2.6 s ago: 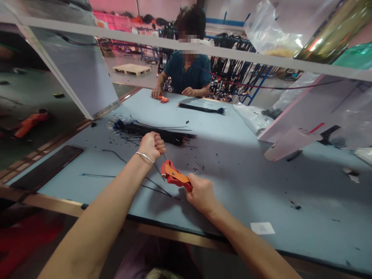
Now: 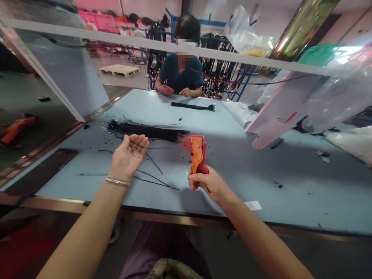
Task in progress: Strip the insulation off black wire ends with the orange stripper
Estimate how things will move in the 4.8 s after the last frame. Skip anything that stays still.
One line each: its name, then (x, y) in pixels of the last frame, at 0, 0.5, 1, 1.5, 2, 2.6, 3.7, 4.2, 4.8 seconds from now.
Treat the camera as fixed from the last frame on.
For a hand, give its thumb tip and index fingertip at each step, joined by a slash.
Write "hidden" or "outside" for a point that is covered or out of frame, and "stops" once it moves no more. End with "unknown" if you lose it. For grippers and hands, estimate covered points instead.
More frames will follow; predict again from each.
orange and red wire stripper: (197, 158) (191, 151) (190, 157) (193, 156) (197, 153) (199, 152) (199, 153) (200, 154) (204, 152)
thin black wire with blue tip: (133, 143) (145, 139) (148, 142) (142, 138) (146, 139) (148, 141) (155, 143) (156, 144) (159, 142)
left hand: (127, 135)/(136, 138) (138, 133)/(146, 134) (143, 135)/(151, 136) (143, 130)/(156, 134) (150, 132)/(160, 141) (158, 134)/(166, 142) (166, 138)/(172, 145) (166, 138)/(172, 145) (168, 142)/(167, 142)
right hand: (191, 179)/(192, 175) (187, 170)/(186, 164) (185, 175)/(183, 169) (187, 175)/(185, 168) (190, 172)/(189, 164) (190, 170)/(190, 162) (189, 162)/(192, 168) (191, 161)/(194, 167) (197, 166)/(194, 160)

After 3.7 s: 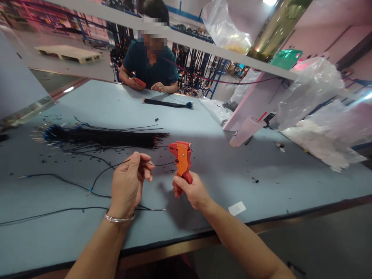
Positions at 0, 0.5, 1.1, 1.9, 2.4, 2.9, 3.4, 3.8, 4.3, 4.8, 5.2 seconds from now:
orange and red wire stripper: (183, 164) (184, 163) (189, 162) (177, 177) (173, 180) (169, 185) (170, 183) (175, 179) (172, 180) (177, 175) (174, 179)
thin black wire with blue tip: (125, 161) (127, 161) (131, 157) (124, 157) (126, 162) (113, 163) (113, 163) (117, 161) (121, 157) (115, 157) (117, 157)
left hand: (140, 151)/(149, 159) (141, 152)/(149, 159) (143, 156)/(142, 156) (135, 152)/(138, 156) (136, 153)/(138, 158) (126, 151)/(129, 157) (126, 153)/(129, 159) (129, 153)/(133, 159) (151, 160)/(148, 164) (144, 157)/(139, 162) (146, 157)/(142, 163)
right hand: (173, 177)/(177, 181) (174, 174)/(178, 179) (183, 180)/(178, 173) (182, 199)/(166, 194) (176, 207)/(164, 198) (171, 211)/(160, 203) (168, 203)/(163, 202) (167, 194)/(173, 200) (166, 199)/(165, 199) (173, 190)/(168, 190) (170, 195)/(165, 197)

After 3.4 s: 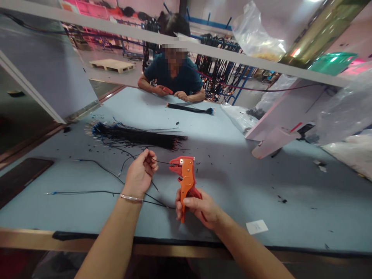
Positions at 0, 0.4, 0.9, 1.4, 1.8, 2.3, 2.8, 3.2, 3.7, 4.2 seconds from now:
orange and red wire stripper: (187, 183) (192, 180) (189, 180) (193, 177) (191, 180) stops
thin black wire with blue tip: (139, 157) (143, 155) (147, 152) (142, 152) (144, 152) stops
left hand: (150, 149)/(152, 155) (153, 150)/(155, 156) (172, 158)/(168, 162) (165, 155)/(161, 159) (167, 155)/(162, 161) stops
right hand: (184, 201)/(178, 199) (184, 193)/(188, 200) (182, 197)/(181, 197) (189, 190)/(184, 189) (186, 194)/(181, 195) (186, 188)/(185, 189) (191, 188)/(184, 187) stops

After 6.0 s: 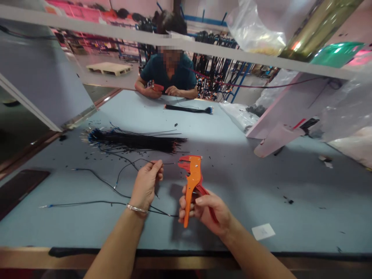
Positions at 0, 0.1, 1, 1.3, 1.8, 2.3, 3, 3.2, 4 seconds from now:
orange and red wire stripper: (194, 183) (199, 179) (195, 181) (193, 183) (186, 188) (212, 170) (197, 177) (195, 177) (189, 176)
thin black wire with blue tip: (142, 159) (141, 160) (144, 159) (147, 159) (146, 158) (149, 158) (149, 161) (152, 167) (158, 165)
left hand: (165, 160)/(161, 165) (165, 160)/(160, 164) (167, 161)/(162, 166) (168, 162)/(163, 165) (167, 161)/(163, 166) (167, 161)/(162, 164) (176, 168)/(174, 172) (180, 171)/(179, 174) (185, 175)/(183, 179)
right hand: (196, 201)/(186, 192) (198, 196)/(190, 186) (196, 195)/(189, 187) (194, 196)/(186, 190) (189, 208)/(180, 200) (215, 184)/(202, 177) (190, 196)/(189, 185) (189, 197)/(188, 186) (196, 193)/(193, 175)

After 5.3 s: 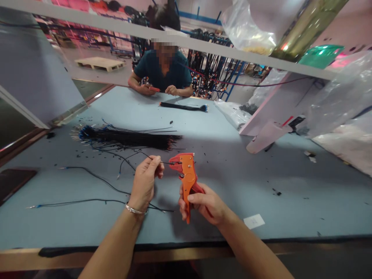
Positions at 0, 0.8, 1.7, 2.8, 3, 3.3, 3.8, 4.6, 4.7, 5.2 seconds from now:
orange and red wire stripper: (188, 180) (188, 179) (180, 185) (181, 185) (178, 185) (178, 186) (179, 186) (208, 183) (196, 174) (189, 179)
thin black wire with blue tip: (142, 153) (142, 156) (137, 163) (133, 162) (136, 162) (135, 161) (137, 161) (73, 166) (110, 156) (123, 159)
left hand: (162, 157)/(160, 165) (148, 151)/(152, 158) (148, 151)/(140, 163) (139, 150)/(131, 165) (141, 151)/(133, 166) (141, 150)/(133, 166) (143, 150)/(136, 166) (101, 145)/(96, 163) (106, 145)/(100, 162) (138, 146)/(131, 164)
right hand: (188, 199)/(184, 195) (183, 193)/(186, 197) (174, 204)/(181, 202) (177, 207)/(177, 203) (175, 207)/(176, 205) (173, 206)/(177, 206) (172, 201)/(179, 204) (190, 193)/(194, 197) (189, 193)/(192, 195) (186, 201)/(181, 192)

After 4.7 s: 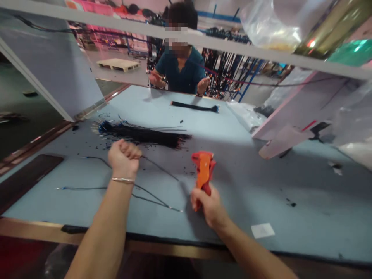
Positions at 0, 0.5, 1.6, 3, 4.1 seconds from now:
orange and red wire stripper: (203, 175) (196, 180) (193, 169) (199, 168) (199, 169)
thin black wire with blue tip: (124, 150) (136, 153) (142, 157) stops
left hand: (122, 139)/(115, 154) (150, 143)/(142, 159) (161, 145)/(165, 157) (178, 156)/(180, 163) (177, 156)/(180, 162)
right hand: (195, 193)/(198, 196) (192, 201)/(186, 192) (186, 189)/(184, 177) (191, 189)/(190, 175) (190, 188)/(189, 176)

